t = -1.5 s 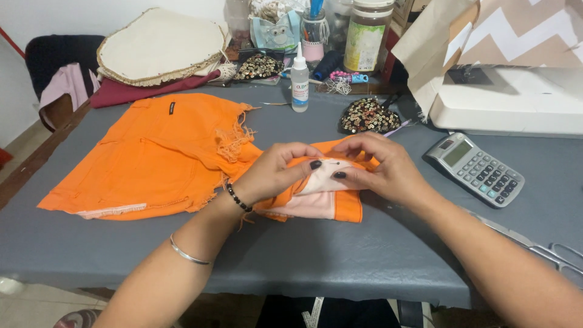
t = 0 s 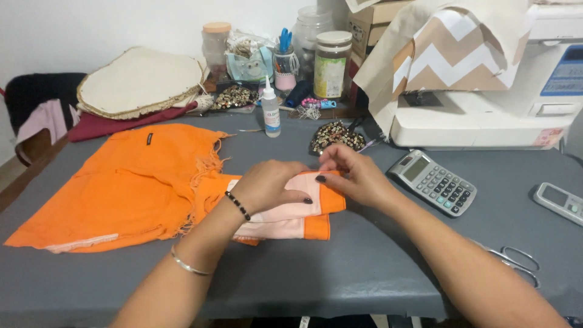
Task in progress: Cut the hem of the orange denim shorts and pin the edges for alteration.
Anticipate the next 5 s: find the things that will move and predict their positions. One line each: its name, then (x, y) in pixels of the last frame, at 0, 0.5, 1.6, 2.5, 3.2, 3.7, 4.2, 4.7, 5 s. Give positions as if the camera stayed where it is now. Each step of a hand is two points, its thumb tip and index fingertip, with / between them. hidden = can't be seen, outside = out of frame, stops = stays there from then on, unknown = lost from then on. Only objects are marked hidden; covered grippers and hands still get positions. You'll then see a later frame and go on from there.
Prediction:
black and gold sequined pincushion: (337, 138) (337, 138) (337, 138) (337, 138) (327, 138) (313, 148) (309, 140) (313, 139) (314, 139)
left hand: (308, 195)/(310, 168) (301, 196)/(305, 179) (298, 182)/(305, 177) (295, 175)/(302, 175) (296, 181)/(302, 182) (300, 184)/(304, 183) (302, 193)/(307, 185) stops
right hand: (320, 179)/(319, 162) (305, 183)/(305, 175) (303, 176)/(308, 170) (359, 138)/(352, 131) (339, 132)/(344, 125) (332, 135)/(331, 133) (327, 152)/(320, 137) (330, 138)/(323, 128) (333, 138)/(330, 135)

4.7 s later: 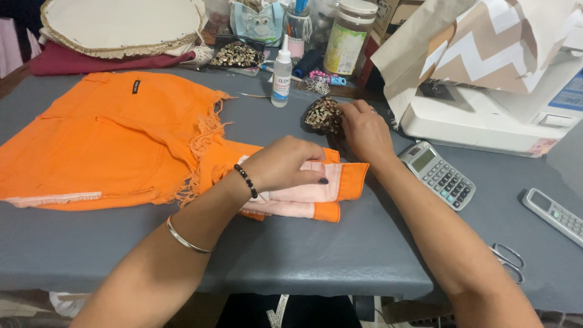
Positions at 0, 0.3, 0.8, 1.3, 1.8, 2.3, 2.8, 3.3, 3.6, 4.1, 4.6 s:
black and gold sequined pincushion: (326, 118) (327, 118) (334, 126) stops
small sewing pin: hidden hidden hidden (355, 114) (319, 162) (323, 160) (328, 162) (331, 148) (327, 151) stops
left hand: (319, 177)/(321, 167) (318, 178)/(322, 169) (315, 162)/(318, 165) (320, 176)/(323, 162) (318, 182)/(323, 166) (317, 179)/(324, 162) (318, 162)/(320, 166) (313, 158)/(317, 156) (314, 157)/(318, 156) stops
right hand: (345, 120)/(339, 107) (347, 120)/(346, 116) (349, 125)/(346, 123) (360, 124)/(363, 120) (328, 167)/(327, 159) (329, 167)/(331, 157) (336, 161)/(334, 150) (344, 149)/(336, 144) (336, 153)/(337, 147) (335, 152)/(338, 148) (331, 157)/(334, 154)

